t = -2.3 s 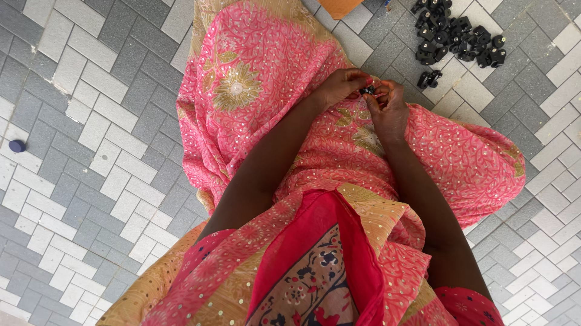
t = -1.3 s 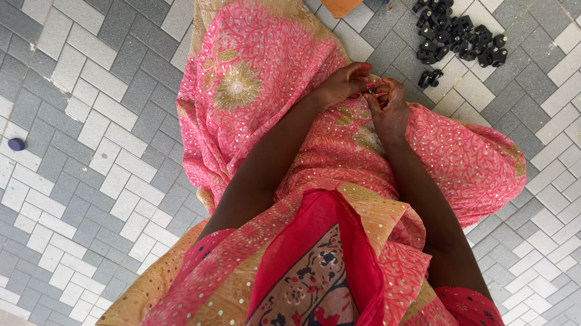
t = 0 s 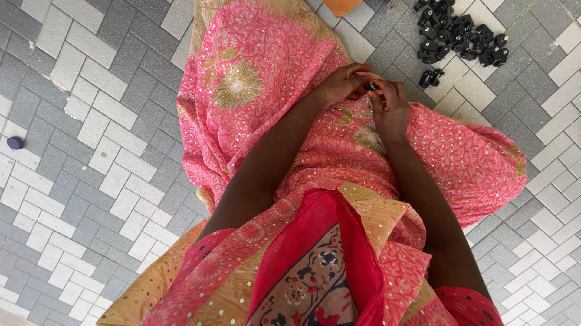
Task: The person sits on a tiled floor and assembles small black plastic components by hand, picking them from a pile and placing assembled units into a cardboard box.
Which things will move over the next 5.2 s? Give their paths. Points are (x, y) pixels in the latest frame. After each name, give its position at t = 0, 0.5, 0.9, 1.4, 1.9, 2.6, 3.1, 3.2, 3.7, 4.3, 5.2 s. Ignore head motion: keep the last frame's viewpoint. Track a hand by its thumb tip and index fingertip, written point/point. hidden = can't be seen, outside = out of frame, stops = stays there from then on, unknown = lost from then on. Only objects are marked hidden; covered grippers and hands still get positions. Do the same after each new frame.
left hand: (366, 78)/(371, 70) (366, 86)/(372, 74) (368, 92)/(374, 78) (366, 86)/(373, 81) (363, 95)/(372, 83) (363, 98)/(375, 81) (363, 95)/(371, 71) stops
right hand: (368, 93)/(376, 81) (372, 93)/(382, 82) (374, 91)/(384, 84) (373, 92)/(380, 87) (378, 90)/(378, 85) (376, 92)/(375, 87) (387, 82)/(378, 92) (384, 85)/(380, 84) stops

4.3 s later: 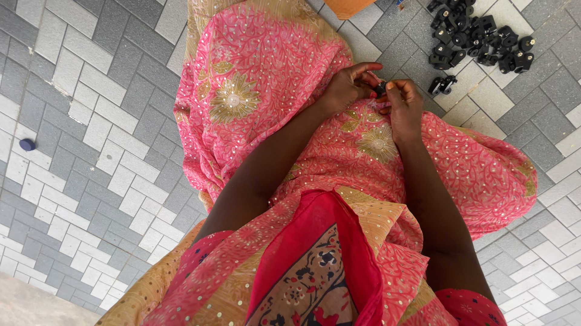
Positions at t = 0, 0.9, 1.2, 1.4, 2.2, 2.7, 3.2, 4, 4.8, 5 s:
left hand: (370, 95)/(381, 68) (371, 95)/(381, 69) (371, 93)/(380, 66) (370, 94)/(380, 68) (369, 94)/(380, 69) (369, 93)/(379, 69) (369, 93)/(379, 76) (369, 95)/(380, 80) stops

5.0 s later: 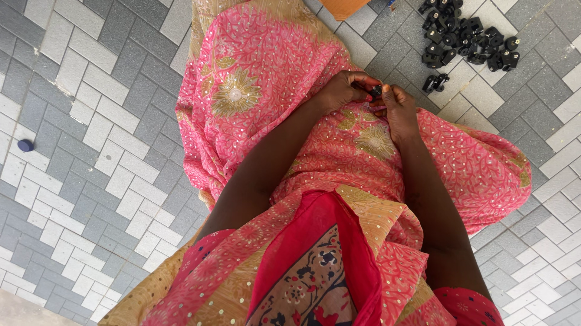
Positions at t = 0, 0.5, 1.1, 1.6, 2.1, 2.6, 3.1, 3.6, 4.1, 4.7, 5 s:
left hand: (366, 99)/(377, 85) (366, 99)/(377, 86) (367, 96)/(376, 81) (366, 95)/(375, 79) (365, 96)/(375, 81) (365, 96)/(375, 80) (367, 95)/(375, 80) (367, 96)/(376, 81) (367, 97)/(374, 81) (368, 85)/(375, 80) (369, 85)/(374, 82)
right hand: (386, 85)/(376, 92) (368, 97)/(381, 87) (376, 94)/(381, 83) (378, 92)/(381, 85) (379, 90)/(379, 86) (381, 86)/(378, 88) (382, 86)/(379, 85) (378, 89)/(378, 88) (372, 94)/(376, 87) (378, 89)/(373, 84) (376, 90)/(374, 85)

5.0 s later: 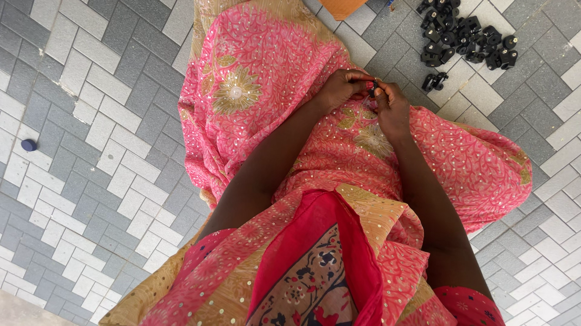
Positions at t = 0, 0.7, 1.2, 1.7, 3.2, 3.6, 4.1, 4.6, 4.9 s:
black plastic mount piece: (373, 89) (370, 88) (397, 53) (497, 40) hidden hidden hidden hidden hidden
black plastic mount piece: (428, 82) (428, 82) (428, 82) (428, 82) (370, 88) (364, 93) stops
black plastic mount piece: (439, 81) (439, 81) (439, 81) (439, 81) (385, 85) (403, 67) stops
left hand: (369, 85)/(374, 82) (362, 85)/(370, 82) (364, 70)/(372, 72) (362, 71)/(369, 72) (357, 82)/(363, 76) (361, 82)/(363, 82) (360, 92)/(367, 82) stops
right hand: (377, 89)/(375, 85) (373, 89)/(375, 82) (403, 61)/(400, 57) (478, 35)/(493, 17) (377, 93)/(385, 85) (383, 91)/(390, 79) (375, 92)/(383, 79) (374, 96)/(387, 77) (386, 88)/(398, 73)

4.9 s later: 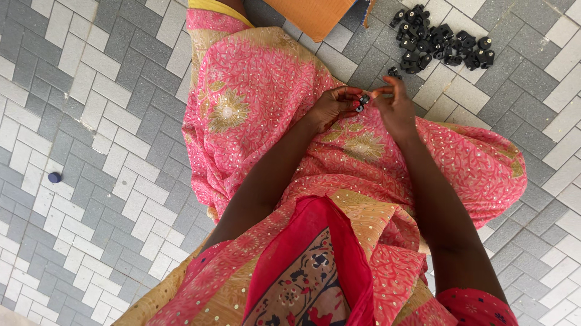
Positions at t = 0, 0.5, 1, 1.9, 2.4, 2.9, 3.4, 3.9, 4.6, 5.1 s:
black plastic mount piece: (361, 102) (361, 100) outside hidden hidden hidden hidden hidden hidden hidden
black plastic mount piece: (394, 72) (394, 72) (394, 72) (381, 88) (395, 76) (403, 76) (407, 41) hidden hidden hidden
black plastic mount piece: hidden hidden hidden hidden hidden hidden hidden hidden (441, 54) (426, 71)
left hand: (356, 104)/(360, 93) (355, 101)/(359, 91) outside (395, 95)/(391, 80) (404, 87)/(415, 59) (403, 89)/(410, 54) (412, 58)/(420, 22) (417, 7)/outside (427, 79)/(433, 62) (412, 69)/(414, 63)
right hand: (376, 94)/(387, 79) (375, 93)/(389, 78) (460, 72)/(464, 66) (464, 58)/(470, 51) (409, 83)/(406, 74) (423, 82)/(418, 70) (450, 71)/(428, 79) (554, 61)/(529, 60) (550, 46)/(535, 42) (456, 63)/(449, 54)

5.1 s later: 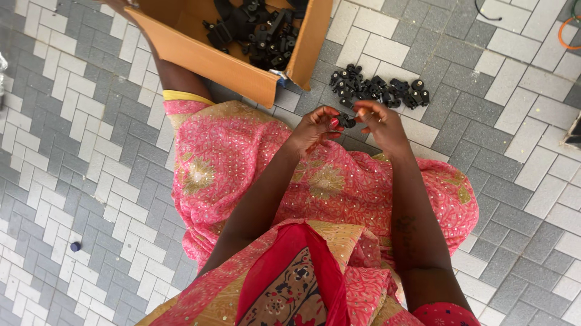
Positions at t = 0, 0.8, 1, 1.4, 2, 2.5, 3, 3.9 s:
left hand: (334, 121)/(336, 117) (329, 117)/(336, 113) (331, 117)/(338, 114) (332, 119)/(338, 112) (333, 117)/(341, 108) (337, 118)/(344, 112) (336, 124)/(340, 107) (302, 72)/(289, 48)
right hand: (361, 112)/(356, 106) (341, 129)/(343, 121) (341, 129)/(344, 121) (343, 126)/(345, 118) (342, 125)/(343, 127) (344, 126)/(349, 134) (354, 122)/(347, 137) (445, 93)/(422, 98)

